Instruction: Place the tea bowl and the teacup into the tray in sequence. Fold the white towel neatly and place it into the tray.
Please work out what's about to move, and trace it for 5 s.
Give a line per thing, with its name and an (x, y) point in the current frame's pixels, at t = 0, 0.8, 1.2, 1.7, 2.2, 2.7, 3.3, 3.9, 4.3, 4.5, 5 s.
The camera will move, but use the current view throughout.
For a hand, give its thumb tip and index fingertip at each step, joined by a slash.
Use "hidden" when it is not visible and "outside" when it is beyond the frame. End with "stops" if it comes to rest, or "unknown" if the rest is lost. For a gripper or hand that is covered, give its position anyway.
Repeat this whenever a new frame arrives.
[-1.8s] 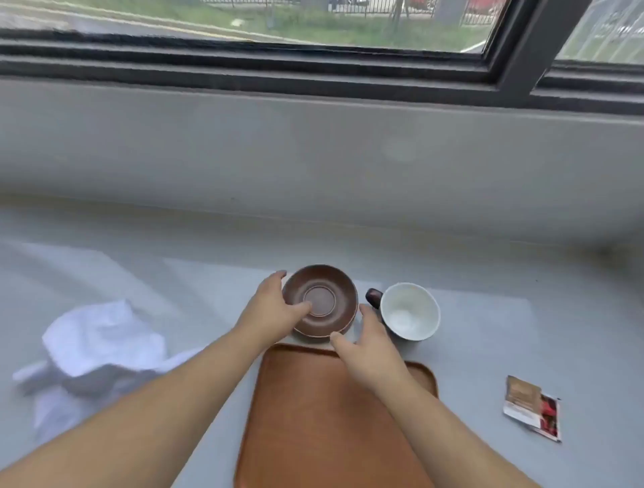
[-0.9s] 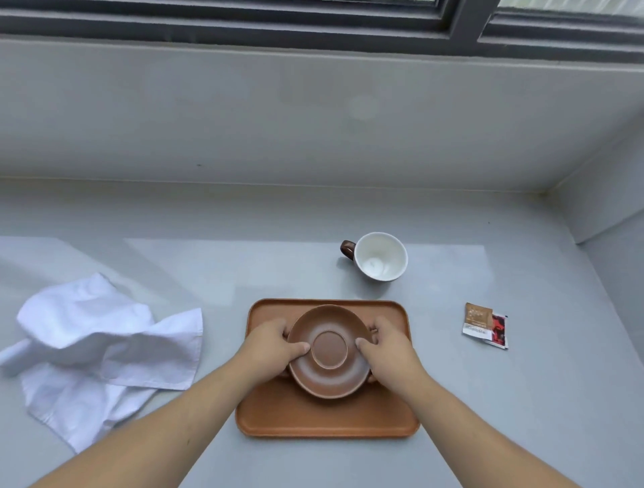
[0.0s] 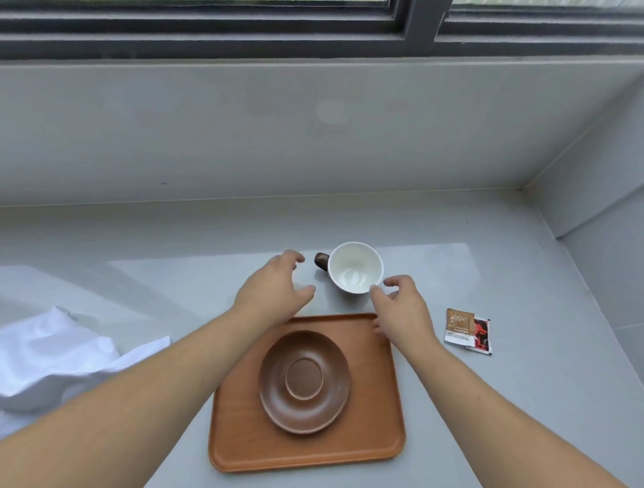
brown teacup with white interior: (354, 269) (371, 289) (338, 330) (360, 367) (377, 332) stops
white towel: (55, 367) (55, 367) (55, 367) (55, 367) (173, 347) outside outside outside hidden outside outside
left hand: (311, 286)/(301, 260) (343, 287)/(332, 289) (303, 337)/(295, 339) (299, 371)/(297, 358) (207, 369)/(210, 348) (124, 383)/(119, 364) outside outside outside outside outside
right hand: (376, 288)/(382, 284) (396, 289)/(388, 279) (364, 329)/(358, 309) (363, 347)/(369, 325) (259, 374)/(257, 355) (133, 375)/(148, 380) (127, 260)/(128, 267) outside (83, 164)/(80, 166) (111, 307)/(109, 312) (156, 458)/(160, 458)

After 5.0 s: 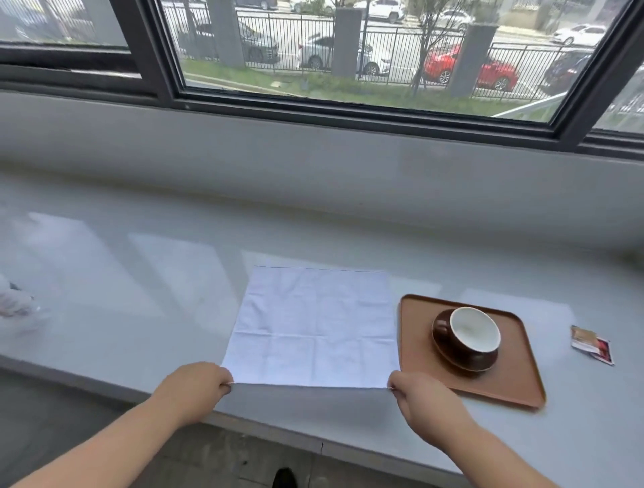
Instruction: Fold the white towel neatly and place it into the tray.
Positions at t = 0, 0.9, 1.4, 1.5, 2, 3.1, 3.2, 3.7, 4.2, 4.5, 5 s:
white towel: (316, 328) (325, 320) (313, 277) (311, 270) (309, 276) (315, 296) (315, 297) (315, 300) (313, 300) (307, 291) (307, 268)
left hand: (228, 383)/(220, 395) (250, 304)/(244, 313) (256, 291)/(248, 282) (264, 300)/(259, 291) (252, 356)/(258, 337) (239, 351)/(241, 353) (242, 345)/(241, 351) (251, 338)/(250, 343) (246, 329)/(243, 333) (241, 308)/(230, 317) (254, 294)/(246, 292)
right hand: (397, 388)/(394, 391) (402, 298)/(402, 304) (386, 292)/(388, 286) (375, 302)/(377, 296) (387, 346)/(383, 346) (392, 342)/(392, 342) (391, 347)/(392, 347) (390, 367)/(379, 360) (389, 337)/(392, 341) (382, 311)/(394, 318) (377, 304)/(380, 294)

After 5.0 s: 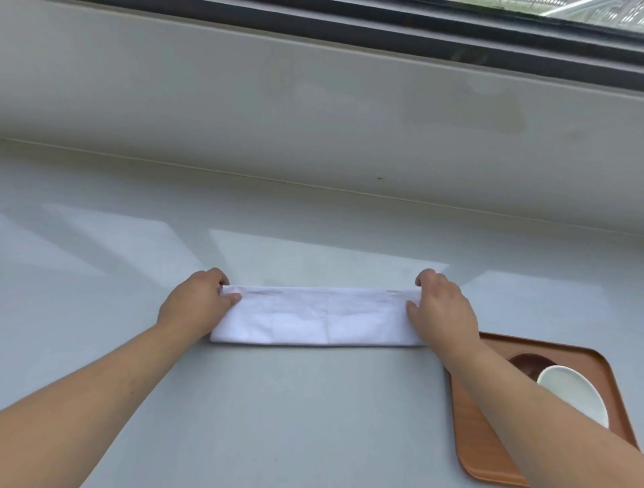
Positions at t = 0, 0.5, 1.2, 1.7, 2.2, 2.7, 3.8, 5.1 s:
white towel: (324, 316) (338, 313) (289, 387) (305, 443) (351, 394) (343, 350) (340, 371) (311, 338)
left hand: (233, 291)/(222, 289) (251, 321)/(261, 321) (221, 443)/(215, 454) outside (331, 436)/(313, 452) (325, 389)/(311, 401) (305, 410)/(314, 402) (299, 340)/(292, 302)
right hand: (418, 307)/(424, 292) (313, 376)/(315, 327) (298, 467)/(270, 450) outside (367, 350)/(353, 343) (353, 307)/(351, 299) (359, 419)/(358, 411) (330, 328)/(331, 321)

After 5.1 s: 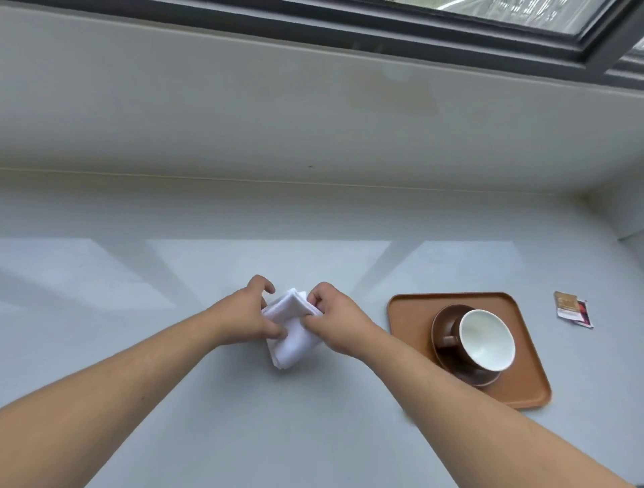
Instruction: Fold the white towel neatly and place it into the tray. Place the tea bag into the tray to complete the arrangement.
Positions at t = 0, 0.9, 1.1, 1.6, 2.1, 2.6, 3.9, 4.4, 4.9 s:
white towel: (293, 329) (388, 361) (405, 373) (417, 381) (415, 386) (428, 360) hidden (374, 392) (374, 392)
brown and white tea packet: (567, 306) (567, 306) (567, 306) (567, 306) (567, 306) (567, 306) (558, 326) (580, 330) (520, 315)
red and black tea packet: (584, 313) (584, 313) (584, 313) (584, 313) (584, 313) (584, 313) (535, 331) (557, 338) (498, 324)
left hand: (281, 332)/(271, 295) (416, 392)/(399, 404) (447, 404)/(423, 422) (459, 418)/(428, 425) (460, 422)/(429, 428) (473, 392)/(441, 398) (632, 347)/(612, 311) outside/(637, 335) (580, 316)/(586, 309)
right hand: (311, 318)/(312, 311) (440, 350)/(441, 347) (466, 358)/(470, 363) (455, 367)/(461, 361) (443, 363)/(458, 357) (452, 333)/(469, 332) outside outside (615, 326)/(609, 321)

